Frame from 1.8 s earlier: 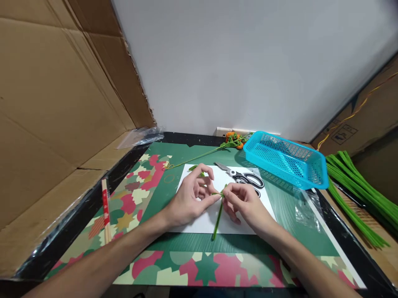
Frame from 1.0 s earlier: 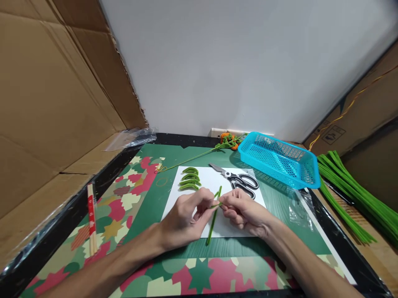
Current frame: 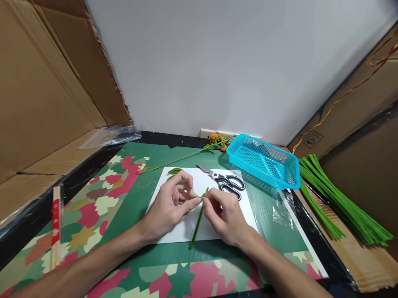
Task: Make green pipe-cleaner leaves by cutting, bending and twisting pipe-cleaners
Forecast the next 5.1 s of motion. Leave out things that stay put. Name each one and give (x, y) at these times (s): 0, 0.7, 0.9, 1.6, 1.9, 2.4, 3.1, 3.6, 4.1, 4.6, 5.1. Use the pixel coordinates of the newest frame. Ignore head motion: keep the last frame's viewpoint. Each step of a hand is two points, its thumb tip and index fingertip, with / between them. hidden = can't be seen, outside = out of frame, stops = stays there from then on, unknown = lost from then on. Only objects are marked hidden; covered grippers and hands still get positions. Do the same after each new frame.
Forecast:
short green pipe-cleaner leaf: (203, 196) (199, 191) (201, 188) (200, 193) (200, 195) (199, 195) (199, 195) (177, 187) (173, 194) (172, 191) (171, 190)
left hand: (203, 201)/(190, 191) (204, 193)/(193, 185) (204, 192)/(201, 196) (202, 196)/(199, 203) (202, 200)/(198, 209) (204, 208)/(196, 221) (199, 197)/(200, 195) (179, 176)/(187, 175) (175, 197)/(175, 201) (170, 192)/(169, 198) (170, 192)/(174, 195)
right hand: (203, 201)/(207, 211) (204, 195)/(208, 205) (207, 193)/(208, 202) (206, 194)/(206, 201) (206, 193)/(206, 204) (207, 201)/(212, 215) (205, 198)/(208, 204) (204, 198)/(204, 202) (210, 192)/(207, 195) stops

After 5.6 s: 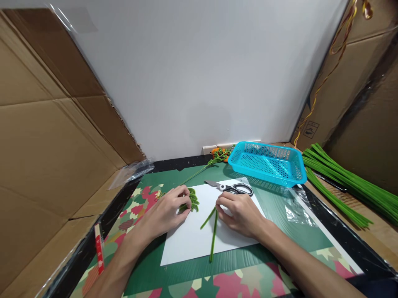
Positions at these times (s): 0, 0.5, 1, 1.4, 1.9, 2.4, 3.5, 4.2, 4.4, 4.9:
short green pipe-cleaner piece: (208, 218) (208, 218) (208, 218) (215, 209) (209, 202) (205, 207) (199, 207) stops
left hand: (187, 206)/(189, 211) (189, 207)/(187, 209) (208, 224)/(202, 230) (209, 219)/(203, 226) (213, 207)/(208, 215) (214, 215)/(215, 195) (206, 195)/(205, 207) (210, 202)/(213, 200) (209, 201)/(211, 205) (209, 200)/(211, 204)
right hand: (220, 207)/(218, 210) (219, 207)/(216, 210) (217, 210)/(211, 212) (211, 205)/(206, 199) (216, 202)/(212, 200) (212, 205)/(207, 204) (209, 209)/(207, 208) (213, 210)/(212, 213) (211, 209)/(210, 212) (211, 213)/(210, 213)

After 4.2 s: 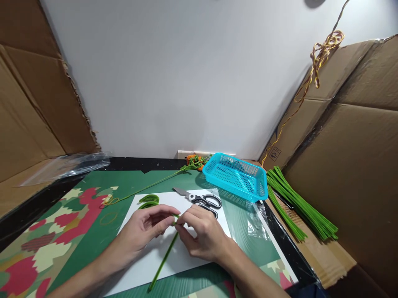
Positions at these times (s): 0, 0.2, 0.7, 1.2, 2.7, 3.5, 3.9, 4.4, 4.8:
left hand: (176, 218)/(179, 215) (176, 215)/(176, 220) (176, 214)/(177, 220) (177, 216)/(174, 226) (174, 215)/(163, 230) (176, 212)/(167, 230) (174, 214)/(164, 232) (177, 215)/(168, 231) (176, 214)/(169, 229)

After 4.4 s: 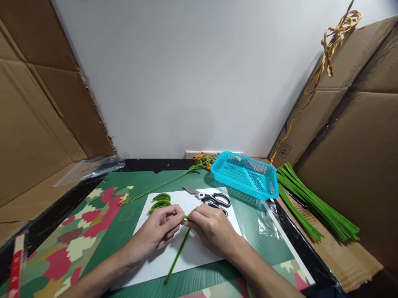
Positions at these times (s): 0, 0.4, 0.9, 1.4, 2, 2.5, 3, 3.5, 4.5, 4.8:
left hand: (188, 212)/(180, 226) (187, 211)/(181, 225) (187, 212)/(182, 216) (188, 212)/(185, 217) (189, 211)/(184, 227) (189, 215)/(184, 218) (185, 216)/(184, 219) (188, 219)/(187, 223) (189, 217)/(187, 222) (187, 215)/(184, 223)
right hand: (187, 221)/(191, 226) (187, 221)/(190, 227) (185, 225)/(190, 229) (189, 218)/(184, 214) (190, 217)/(189, 217) (191, 215)/(190, 218) (189, 218)/(188, 223) (189, 217)/(188, 227) (193, 221)/(189, 223) (191, 221)/(189, 218)

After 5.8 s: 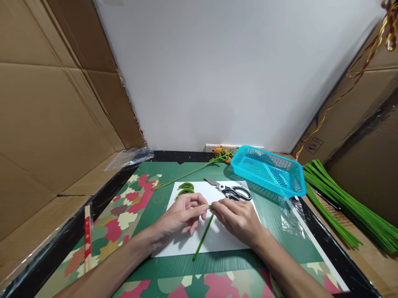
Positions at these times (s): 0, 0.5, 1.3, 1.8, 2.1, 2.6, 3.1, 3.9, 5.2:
left hand: (211, 205)/(207, 211) (211, 208)/(207, 209) (215, 203)/(209, 213) (211, 208)/(208, 217) (214, 203)/(209, 214) (205, 214)/(207, 220) (213, 202)/(208, 213) (217, 213)/(210, 218) (211, 208)/(210, 210)

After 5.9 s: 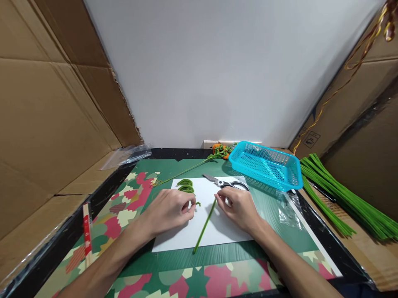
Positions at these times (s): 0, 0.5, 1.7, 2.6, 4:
short green pipe-cleaner piece: (197, 204) (189, 209) (186, 207) (186, 207) hidden
medium-length green pipe-cleaner: (205, 224) (205, 224) (229, 215) stops
left hand: (190, 207)/(191, 211) (188, 209)/(185, 212) (214, 239)/(237, 232) (211, 229)/(218, 237) (204, 198)/(205, 207)
right hand: (217, 195)/(218, 202) (221, 190)/(224, 198) (310, 189)/(308, 192) (317, 191)/(319, 197) (233, 181)/(239, 189)

